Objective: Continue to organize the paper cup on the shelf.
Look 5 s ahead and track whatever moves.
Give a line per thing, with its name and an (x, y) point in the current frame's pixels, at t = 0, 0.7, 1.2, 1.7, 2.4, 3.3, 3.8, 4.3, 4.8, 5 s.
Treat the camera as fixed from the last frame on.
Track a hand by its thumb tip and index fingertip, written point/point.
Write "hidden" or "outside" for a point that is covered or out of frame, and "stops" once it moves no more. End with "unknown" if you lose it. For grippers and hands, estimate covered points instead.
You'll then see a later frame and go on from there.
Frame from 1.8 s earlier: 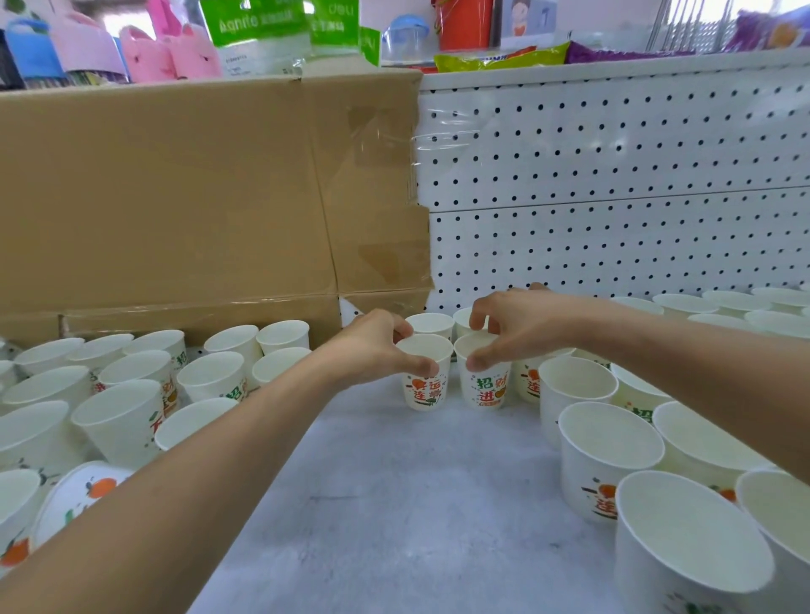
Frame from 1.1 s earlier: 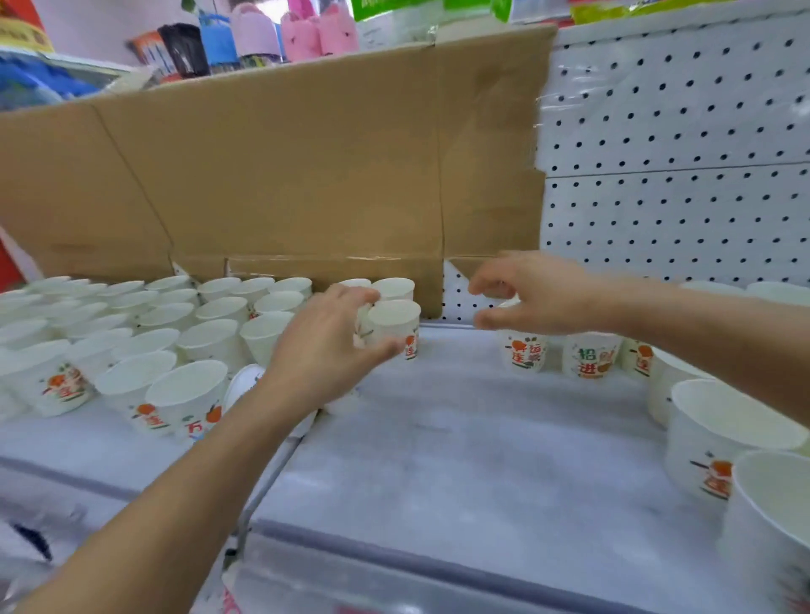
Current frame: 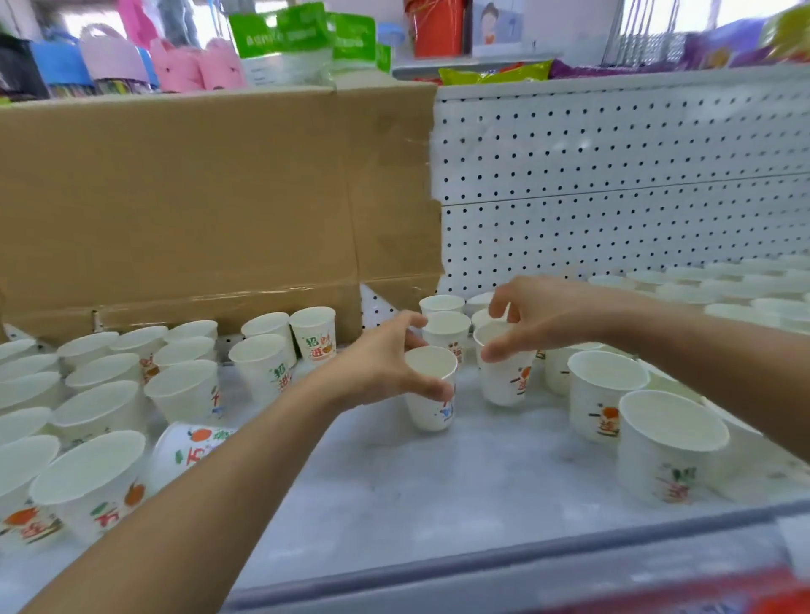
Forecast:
white printed paper cup: (430, 387) (455, 387) (449, 386) (449, 386) (460, 378) (460, 362) stops
white printed paper cup: (505, 365) (523, 372) (523, 372) (523, 372) (522, 373) (521, 361) stops
white printed paper cup: (95, 485) (95, 485) (95, 485) (95, 485) (95, 485) (95, 485) (124, 473) (369, 436) (445, 445) (447, 446)
white printed paper cup: (190, 453) (190, 453) (190, 453) (190, 453) (190, 453) (190, 453) (188, 456) (457, 433) (531, 442) (535, 442)
left hand: (457, 396)/(430, 323) (489, 378)/(468, 325) (480, 377)/(458, 325) (481, 377)/(448, 323) (489, 371)/(448, 328) (250, 452)/(210, 411) (166, 491)/(59, 442) (405, 463)/(353, 394) (495, 455)/(403, 361) (492, 436)/(419, 365)
right hand: (479, 356)/(489, 315) (511, 282)/(491, 284) (502, 301)/(496, 309) (492, 281)/(485, 283) (500, 370)/(511, 334) (277, 466)/(273, 388) (151, 508)/(177, 403) (428, 444)/(448, 374) (511, 439)/(519, 340) (502, 420)/(491, 335)

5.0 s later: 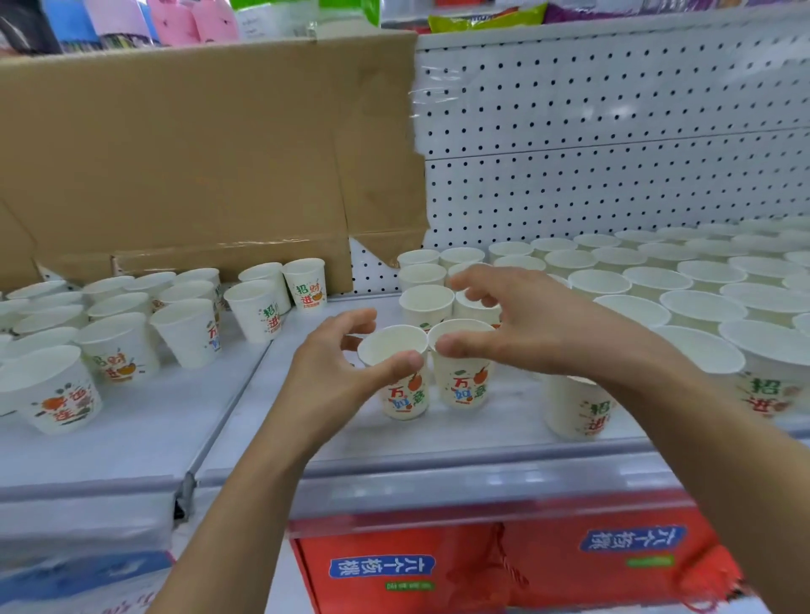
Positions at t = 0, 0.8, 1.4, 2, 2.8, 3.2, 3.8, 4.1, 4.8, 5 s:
white printed paper cup: (396, 371) (423, 354) (422, 336) stops
white printed paper cup: (462, 363) (490, 351) (490, 333) stops
white printed paper cup: (187, 333) (187, 333) (193, 323) (216, 346) (428, 399) (422, 401) (423, 394) (421, 394) (427, 392) (430, 397)
white printed paper cup: (254, 310) (254, 310) (250, 307) (259, 299) (503, 403) (510, 405) (506, 398) (511, 398) stops
white printed paper cup: (580, 403) (580, 403) (580, 403) (580, 403) (580, 403) (580, 403) (580, 403) (580, 403) (599, 395) (605, 406)
left hand: (423, 355)/(378, 301) (444, 337)/(407, 290) (201, 325)/(181, 291) (185, 347)/(187, 324) (415, 402)/(430, 391) (441, 407)/(393, 321) (469, 418)/(404, 331) (468, 420)/(402, 335) (469, 417)/(409, 337) (467, 423)/(398, 335)
right hand: (433, 342)/(440, 274) (463, 344)/(489, 297) (245, 313)/(245, 274) (260, 300)/(258, 298) (497, 407)/(495, 405) (529, 351)/(518, 298) (478, 392)/(497, 325) (552, 289)/(556, 269) (563, 391)/(555, 311) (526, 411)/(497, 349)

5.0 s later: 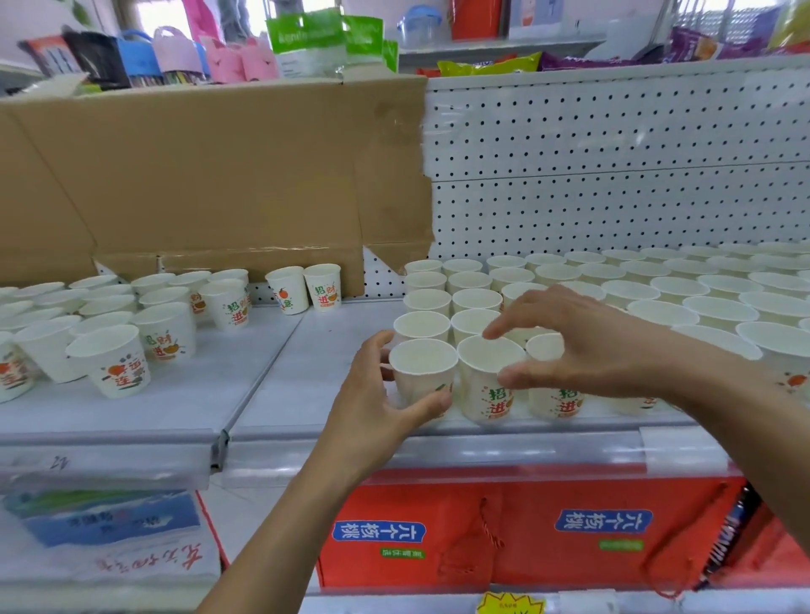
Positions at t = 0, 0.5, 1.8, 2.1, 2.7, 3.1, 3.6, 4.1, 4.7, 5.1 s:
white printed paper cup: (287, 290) (287, 290) (331, 286) (330, 282) (332, 271) stops
white printed paper cup: (324, 286) (324, 286) (374, 283) (373, 281) (366, 269) stops
white printed paper cup: (165, 297) (165, 297) (165, 297) (165, 297) (165, 297) (165, 297) (186, 289) (318, 303) (330, 296) (322, 291)
white printed paper cup: (225, 304) (225, 304) (225, 304) (225, 304) (225, 304) (225, 305) (266, 281) (365, 301) (365, 292) (355, 280)
left hand: (451, 394)/(399, 324) (281, 278)/(270, 257) (352, 274)/(328, 263) (349, 276)/(328, 264) (287, 241)/(277, 237) (191, 293)/(174, 278) (209, 285)/(199, 264) (339, 297)/(332, 275) (355, 285)/(334, 264) (201, 262)/(203, 260)
right hand: (494, 379)/(477, 334) (324, 262)/(331, 252) (356, 275)/(367, 259) (375, 281)/(382, 280) (326, 245)/(336, 250) (195, 296)/(205, 276) (240, 274)/(252, 251) (341, 293)/(374, 274) (345, 286)/(385, 268) (262, 273)/(258, 260)

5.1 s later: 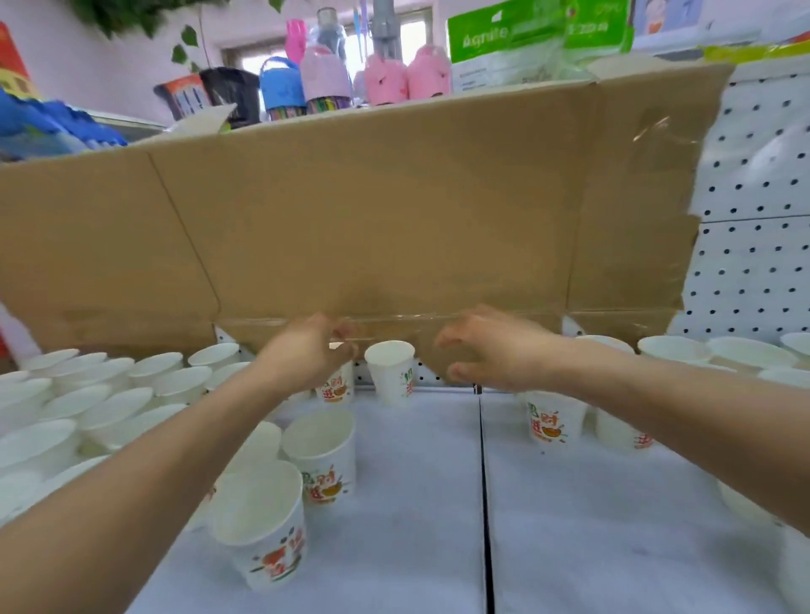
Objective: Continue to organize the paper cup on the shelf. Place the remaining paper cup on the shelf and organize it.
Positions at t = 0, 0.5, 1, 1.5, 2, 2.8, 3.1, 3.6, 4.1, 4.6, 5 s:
white printed paper cup: (334, 376) (349, 363) (552, 464) (572, 516) (561, 493) (589, 456) stops
white printed paper cup: (391, 371) (400, 353) (636, 407) (699, 495) (691, 479) (681, 466) (681, 466) (679, 460) stops
white printed paper cup: (259, 523) (259, 523) (259, 523) (259, 523) (259, 523) (259, 523) (259, 523) (259, 523) (259, 523) (253, 529) (295, 561)
left hand: (357, 342)/(353, 336) (348, 350)/(354, 348) (556, 444)/(554, 440) (591, 519)/(580, 507) (599, 513)/(562, 439) (521, 440)/(534, 372) (532, 442)/(535, 364) (526, 574)/(501, 476) (158, 566)/(122, 500) (133, 534)/(13, 487) (142, 487)/(64, 448)
right hand: (448, 363)/(434, 341) (413, 347)/(413, 354) (660, 412)/(655, 415) (714, 481)/(718, 490) (709, 475)/(707, 473) (688, 471)/(681, 461) (688, 467)/(678, 453) outside/(586, 491) outside/(283, 458) (203, 568)/(269, 432) (239, 599)/(310, 450)

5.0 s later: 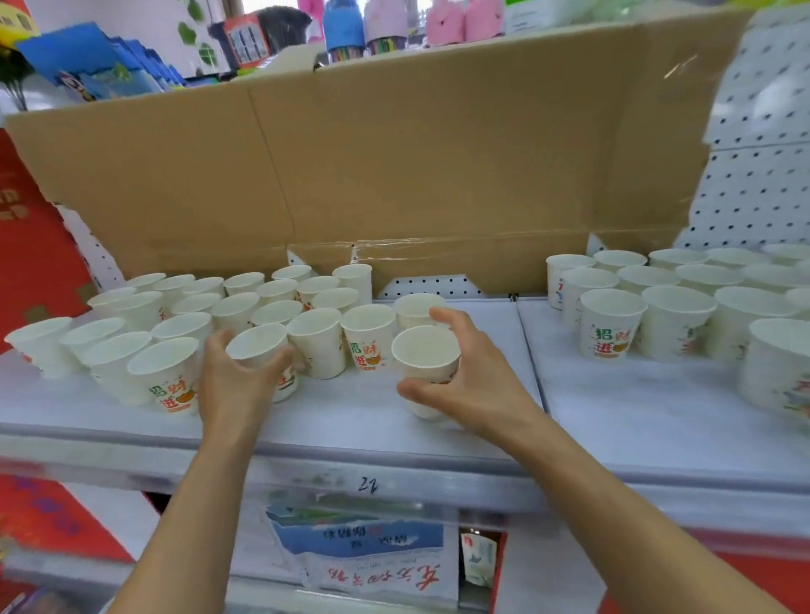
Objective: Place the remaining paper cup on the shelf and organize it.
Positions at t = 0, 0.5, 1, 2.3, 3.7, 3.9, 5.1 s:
white printed paper cup: (262, 361) (606, 371) (628, 371) (710, 352) (710, 352) (710, 352) hidden
white printed paper cup: (427, 370) (661, 375) (682, 376) hidden (716, 335) (716, 335) hidden
white printed paper cup: (370, 337) (370, 337) (370, 337) hidden (645, 403) (672, 409) (668, 403)
white printed paper cup: (419, 310) (419, 310) (419, 310) (419, 310) (767, 402) (768, 416) hidden
left hand: (292, 343)/(226, 320) (641, 385)/(582, 314) (634, 356)/(578, 307) (449, 309)/(417, 268) (695, 393)/(631, 330) (734, 401)/(649, 333) (352, 330)/(300, 297)
right hand: (398, 385)/(426, 305) (629, 386)/(662, 321) (676, 359)/(656, 303) (501, 323)/(492, 269) (742, 412)/(715, 334) (744, 418)/(724, 344) (451, 316)/(446, 294)

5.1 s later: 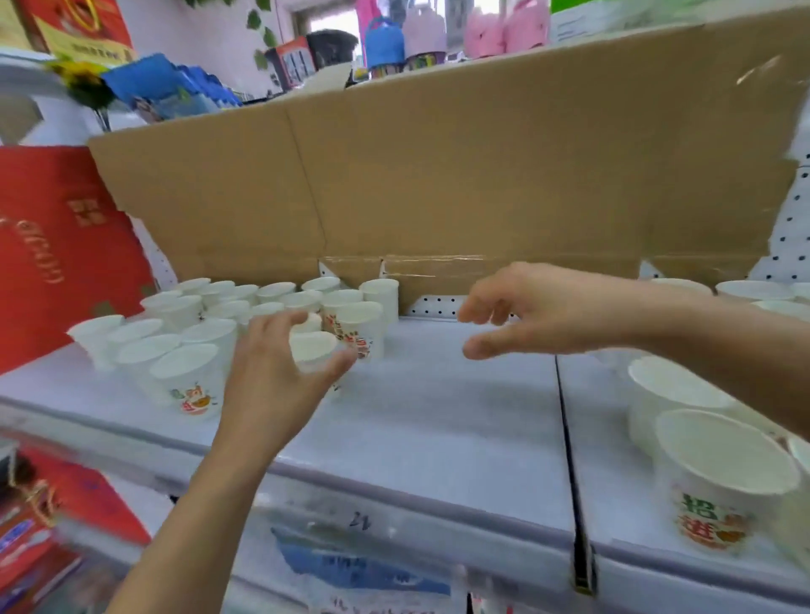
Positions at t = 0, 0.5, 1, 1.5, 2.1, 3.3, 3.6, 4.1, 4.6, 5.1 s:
white printed paper cup: (314, 360) (310, 364) (459, 293) (493, 308) (495, 301) (496, 292) stops
white printed paper cup: (359, 329) (357, 333) (523, 296) (540, 306) (541, 302) hidden hidden hidden (533, 278) (533, 278)
white printed paper cup: (339, 306) (339, 306) (339, 306) (339, 306) (339, 306) (401, 329) (415, 331) (457, 319) (498, 325) (502, 318)
white printed paper cup: (380, 299) (380, 299) (380, 299) (380, 299) (380, 299) (465, 331) (470, 326) (522, 295) (550, 326) (552, 326)
left hand: (357, 352)/(311, 314) (336, 351)/(310, 315) (468, 295)/(469, 262) (510, 303)/(495, 274) (502, 292)/(490, 267) (417, 321)/(410, 306) (437, 320)/(423, 285) (469, 315)/(459, 282) (517, 322)/(495, 281) (489, 293)/(465, 264)
right hand: (458, 348)/(459, 321) (333, 322)/(344, 306) (505, 286)/(510, 260) (523, 300)/(530, 278) (513, 286)/(529, 277) (479, 316)/(470, 316) (474, 329)/(480, 304) (514, 301)/(515, 255) (538, 331)/(541, 285) (496, 291)/(505, 267)

